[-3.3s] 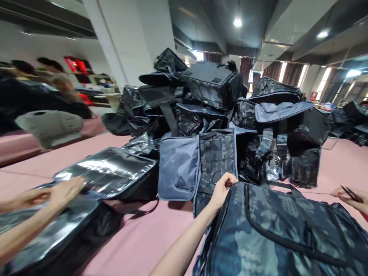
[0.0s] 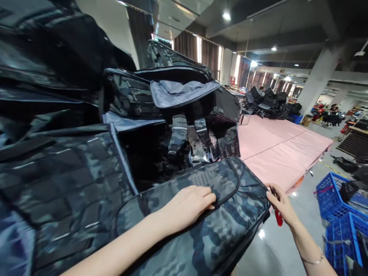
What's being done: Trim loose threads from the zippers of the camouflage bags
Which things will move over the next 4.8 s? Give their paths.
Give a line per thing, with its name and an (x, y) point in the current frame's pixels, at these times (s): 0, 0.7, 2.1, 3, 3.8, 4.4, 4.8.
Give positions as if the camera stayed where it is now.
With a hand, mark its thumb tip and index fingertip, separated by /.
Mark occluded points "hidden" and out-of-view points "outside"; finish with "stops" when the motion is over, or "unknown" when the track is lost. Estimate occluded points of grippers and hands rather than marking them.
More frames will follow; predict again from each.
camouflage bag: (198, 222) (213, 212) (193, 221) (211, 196) stops
thread snips with red ribbon: (274, 195) (278, 208) (279, 210) (244, 155) (242, 155) (238, 160) (240, 158)
left hand: (215, 209)/(212, 206) (219, 158)/(218, 157) (181, 137)/(181, 138) (205, 195)/(207, 172) (208, 196)/(207, 174) (205, 196)/(207, 175) (201, 198)/(206, 175)
right hand: (269, 191)/(265, 187) (270, 206)/(265, 197) (270, 210)/(268, 198) (247, 158)/(243, 151) (245, 155)/(239, 152) (239, 162)/(236, 160) (239, 149)/(239, 159)

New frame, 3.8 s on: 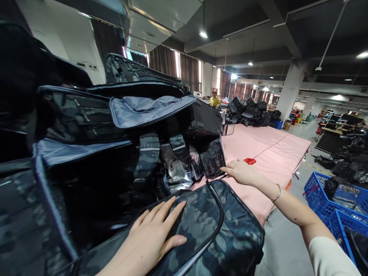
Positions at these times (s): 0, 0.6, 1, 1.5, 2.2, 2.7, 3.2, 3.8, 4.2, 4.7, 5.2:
camouflage bag: (193, 234) (192, 233) (192, 233) (192, 233) (201, 228) (198, 227) (198, 230) stops
thread snips with red ribbon: (225, 173) (221, 179) (223, 177) (247, 164) (233, 181) (231, 173) (222, 177) (234, 173) (237, 174) (228, 178) (229, 175)
left hand: (184, 235)/(184, 204) (181, 236)/(183, 206) (176, 239)/(182, 206) (182, 220)/(187, 201) (218, 179)/(218, 183) (215, 175)/(213, 180) (215, 176)/(213, 181) (223, 178)/(224, 174) (220, 175)/(220, 179) (218, 173)/(217, 176) (210, 169)/(211, 168)
right hand: (228, 172)/(222, 170) (222, 182)/(219, 180) (221, 167)/(223, 177) (248, 152)/(245, 166) (226, 182)/(227, 186) (225, 175)/(227, 174) (222, 179)/(223, 177) (232, 171)/(230, 173) (234, 176)/(233, 174) (230, 179)/(229, 178) (230, 177)/(229, 175)

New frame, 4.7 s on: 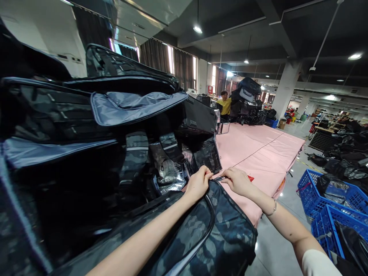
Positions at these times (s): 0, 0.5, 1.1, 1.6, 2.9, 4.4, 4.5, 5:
thread snips with red ribbon: (221, 179) (221, 175) (220, 178) (260, 157) (227, 177) (222, 178) (222, 178) (225, 172)
left hand: (210, 173)/(209, 177) (202, 170)/(203, 168) (204, 172)/(207, 172) (214, 183)/(215, 180) (214, 180)/(216, 182) (202, 174)/(205, 176) (201, 175)/(206, 174) (208, 178)/(211, 180)
right hand: (222, 180)/(222, 178) (223, 177)/(222, 175) (217, 181)/(219, 180) (256, 150)/(255, 161) (229, 178)/(226, 177) (224, 179)/(225, 181) (225, 179)/(225, 179) (222, 175)/(219, 172)

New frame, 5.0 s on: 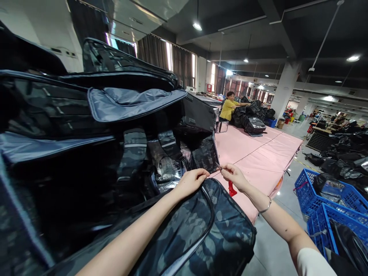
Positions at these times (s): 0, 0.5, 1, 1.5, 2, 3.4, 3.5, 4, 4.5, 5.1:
camouflage bag: (189, 232) (188, 232) (187, 232) (187, 233) (185, 232) (185, 234) (184, 235) (169, 253) (163, 270) (163, 271)
thread snips with red ribbon: (223, 169) (223, 177) (222, 178) (221, 177) (219, 176) (207, 176) (205, 177) (209, 173) (165, 202) (165, 202)
left hand: (206, 176)/(210, 177) (209, 180)/(208, 184) (198, 167)/(195, 175) (204, 178)/(203, 182) (196, 176)/(194, 182) (194, 176)/(193, 183) (191, 172)/(190, 179) (137, 197)/(147, 187) (144, 218)/(144, 220) (144, 217)/(144, 221)
right hand: (221, 172)/(218, 170) (215, 181)/(217, 183) (215, 181)/(216, 179) (214, 179)/(214, 179) (214, 179)/(215, 175) (204, 182)/(206, 181) (204, 180)/(206, 180) (203, 178)/(203, 175) (170, 207)/(167, 200) (170, 206)/(166, 199)

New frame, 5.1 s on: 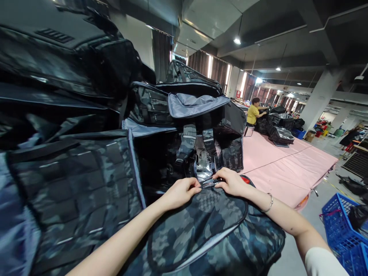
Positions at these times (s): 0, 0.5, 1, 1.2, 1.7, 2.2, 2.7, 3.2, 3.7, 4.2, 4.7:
camouflage bag: (210, 232) (210, 233) (211, 234) (211, 235) (210, 235) (210, 234) (209, 232) (209, 233) (209, 234) (206, 230) (207, 223)
thread snips with red ribbon: (212, 182) (213, 183) (213, 183) (214, 183) (213, 184) (212, 183) (213, 181) (212, 182) (214, 176) (238, 160) (229, 173)
right hand: (215, 186)/(213, 180) (215, 187)/(213, 182) (216, 187)/(214, 181) (215, 187)/(214, 181) (215, 187)/(214, 182) (215, 187)/(213, 182) (215, 184)/(214, 180) (214, 186)/(212, 181) (210, 184)/(210, 179) (233, 160)/(232, 157) unknown

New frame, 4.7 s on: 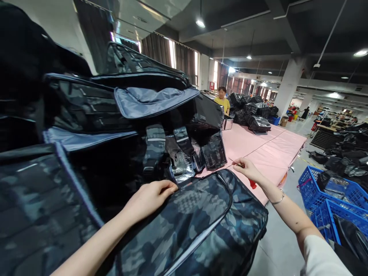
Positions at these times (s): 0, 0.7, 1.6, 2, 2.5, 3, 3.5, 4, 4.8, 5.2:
camouflage bag: (190, 228) (189, 242) (189, 244) (189, 244) (189, 245) (190, 244) stops
thread snips with red ribbon: (207, 172) (194, 197) (194, 197) (195, 196) (192, 190) (189, 185) (190, 183) (190, 179) (195, 180) (184, 185)
left hand: (178, 189)/(177, 194) (174, 198)/(173, 201) (174, 198)/(172, 201) (175, 199)/(174, 201) (175, 199)/(174, 201) (174, 199)/(173, 201) (175, 199)/(173, 202) (176, 199)/(173, 202) stops

